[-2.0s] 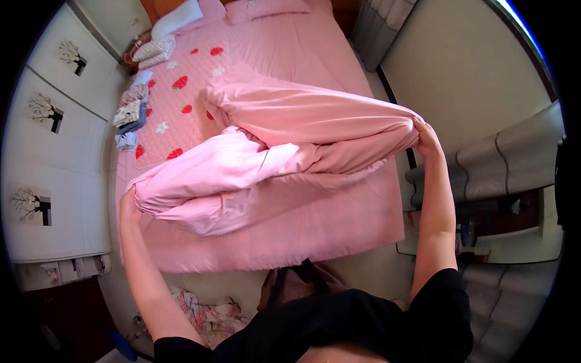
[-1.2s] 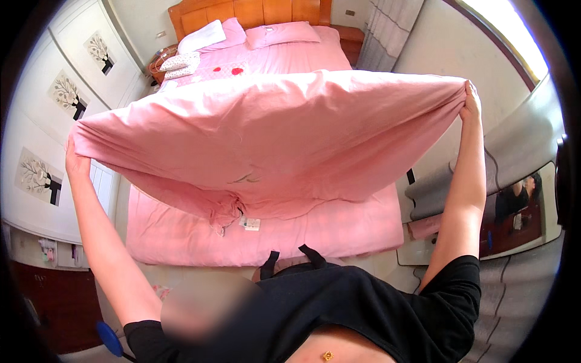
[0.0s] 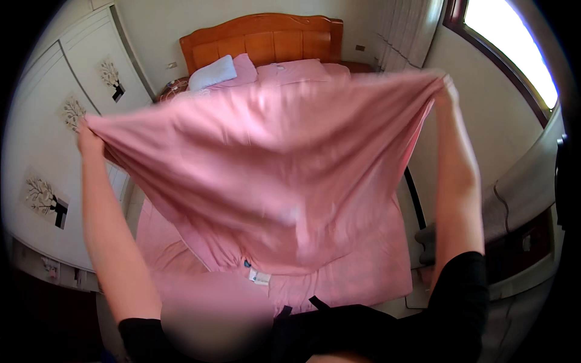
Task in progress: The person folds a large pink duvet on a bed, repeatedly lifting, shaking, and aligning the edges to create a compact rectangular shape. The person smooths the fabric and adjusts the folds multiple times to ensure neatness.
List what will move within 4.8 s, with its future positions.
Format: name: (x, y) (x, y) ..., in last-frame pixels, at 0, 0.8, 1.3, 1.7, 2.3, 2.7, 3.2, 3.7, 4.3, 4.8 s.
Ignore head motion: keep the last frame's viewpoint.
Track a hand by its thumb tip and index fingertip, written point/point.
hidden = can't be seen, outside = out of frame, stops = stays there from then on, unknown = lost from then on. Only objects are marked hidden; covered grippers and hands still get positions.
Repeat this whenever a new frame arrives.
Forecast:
large pink duvet: (277, 168) (296, 194) (296, 235) (302, 260) (318, 249) (322, 240) (323, 234) (310, 253) (321, 242) (312, 241)
left hand: (83, 118)/(90, 115) (89, 220)/(97, 213) (158, 291)/(160, 289) (152, 337)/(152, 336) (226, 286)/(222, 281) (308, 277)/(308, 271) (341, 249)/(331, 239) (321, 280)/(316, 270) (335, 256)/(336, 244) (326, 263)/(326, 250)
right hand: (441, 78)/(431, 74) (452, 179)/(451, 181) (415, 258)/(413, 256) (440, 297)/(442, 296) (400, 283)/(403, 279) (385, 239)/(393, 234) (349, 269)/(344, 271) (350, 260)/(344, 266) (380, 209)/(379, 211) (373, 197)/(377, 199)

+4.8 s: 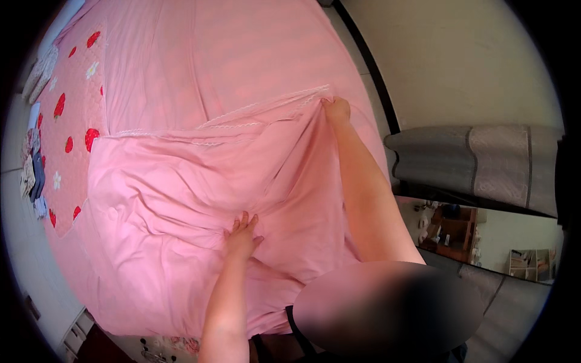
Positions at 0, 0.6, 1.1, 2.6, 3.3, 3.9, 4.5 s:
large pink duvet: (227, 213) (206, 245) (176, 249) (168, 243) (122, 260) (111, 287) (146, 357)
left hand: (261, 240)/(255, 216) (177, 262)/(163, 253) (144, 285)/(133, 278) (186, 279)/(175, 269) (97, 239)/(93, 236) (90, 263)/(91, 262) (103, 330)/(107, 330)
right hand: (322, 100)/(330, 103) (366, 150)/(365, 145) (261, 194)/(278, 164) (170, 166)/(163, 138) (133, 265)/(122, 261) (122, 298)/(113, 294) (114, 332)/(110, 325)

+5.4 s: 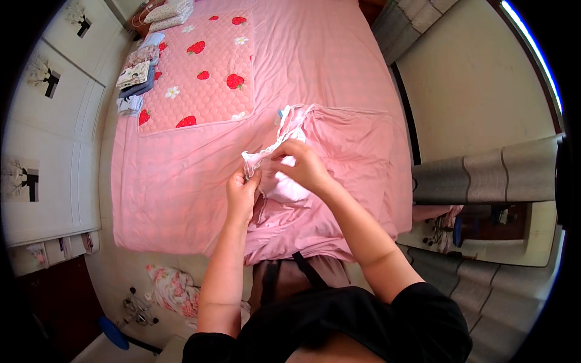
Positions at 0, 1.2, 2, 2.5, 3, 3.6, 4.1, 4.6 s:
large pink duvet: (318, 186) (339, 166) (334, 176) (324, 183) (319, 220) (286, 211) (318, 150) (406, 108)
left hand: (259, 171)/(261, 165) (306, 188)/(307, 189) (312, 184)/(310, 181) (149, 139)/(148, 137) (15, 202)/(19, 197) (52, 178)/(58, 170) unknown
right hand: (273, 162)/(273, 153) (382, 120)/(380, 124) (397, 131)/(395, 135) (426, 152)/(422, 147) (529, 88)/(523, 86) (491, 106)/(492, 108) (526, 84)/(525, 79) (548, 113)/(545, 108)

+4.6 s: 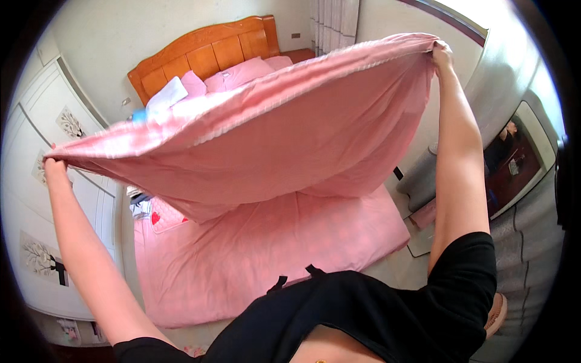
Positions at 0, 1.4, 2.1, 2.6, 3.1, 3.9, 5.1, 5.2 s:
large pink duvet: (277, 141) (273, 240) (212, 83) (257, 198) (267, 221) (269, 219) (285, 224) (288, 222)
left hand: (51, 150)/(52, 147) (134, 254)/(134, 251) (42, 168)/(42, 160) (139, 286)/(139, 282) (171, 314)/(168, 312) (179, 318)/(181, 315) (278, 259)/(273, 248) (308, 257)/(304, 244)
right hand: (434, 39)/(431, 39) (392, 174)/(387, 170) (410, 30)/(403, 25) (393, 167)/(397, 160) (398, 210)/(397, 208) (390, 219)/(388, 218) (387, 231)/(384, 229) (387, 233)/(384, 230)

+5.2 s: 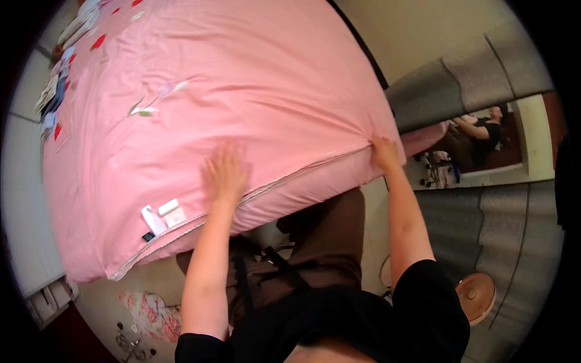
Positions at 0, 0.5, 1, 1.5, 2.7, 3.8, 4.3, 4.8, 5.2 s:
large pink duvet: (213, 104) (251, 95) (259, 86) (261, 89) (243, 82) (260, 100) (266, 96) (230, 91) (178, 103)
left hand: (245, 168)/(237, 144) (281, 178)/(287, 164) (288, 169)/(292, 163) (278, 187)/(285, 179) (264, 136)/(251, 114) (322, 170)/(320, 158) (323, 183)/(326, 172) (290, 168)/(280, 149) (163, 163)/(143, 156)
right hand: (377, 148)/(372, 141) (378, 134)/(377, 135) (367, 131)/(367, 133) (376, 138)/(376, 137) (337, 105)/(346, 87) (354, 150)/(352, 142) (377, 140)/(378, 141) (371, 133)/(378, 126) (236, 158)/(229, 134)

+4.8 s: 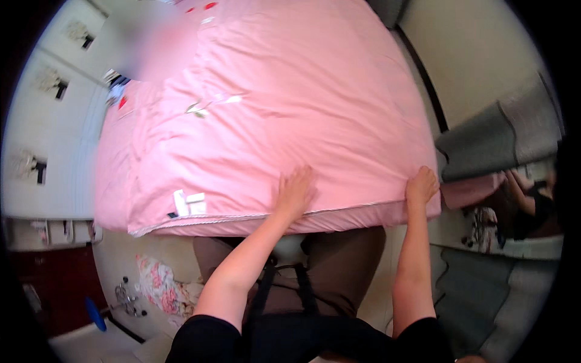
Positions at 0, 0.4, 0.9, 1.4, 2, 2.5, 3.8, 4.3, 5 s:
large pink duvet: (272, 109) (225, 111) (200, 132) (193, 135) (205, 129) (230, 123) (285, 106) (292, 112) (285, 113)
left hand: (312, 193)/(309, 173) (203, 159)/(188, 148) (177, 180)/(164, 169) (144, 210)/(133, 204) (190, 196)/(178, 179) (175, 207)/(165, 193) (234, 161)/(224, 143) (230, 159)/(222, 142) (272, 170)/(265, 148)
right hand: (408, 177)/(417, 170) (265, 172)/(264, 149) (254, 176)/(253, 154) (260, 174)/(257, 153) (226, 200)/(225, 179) (341, 199)/(348, 180) (407, 128)/(415, 117) (328, 142)/(336, 124) (335, 166)/(343, 144)

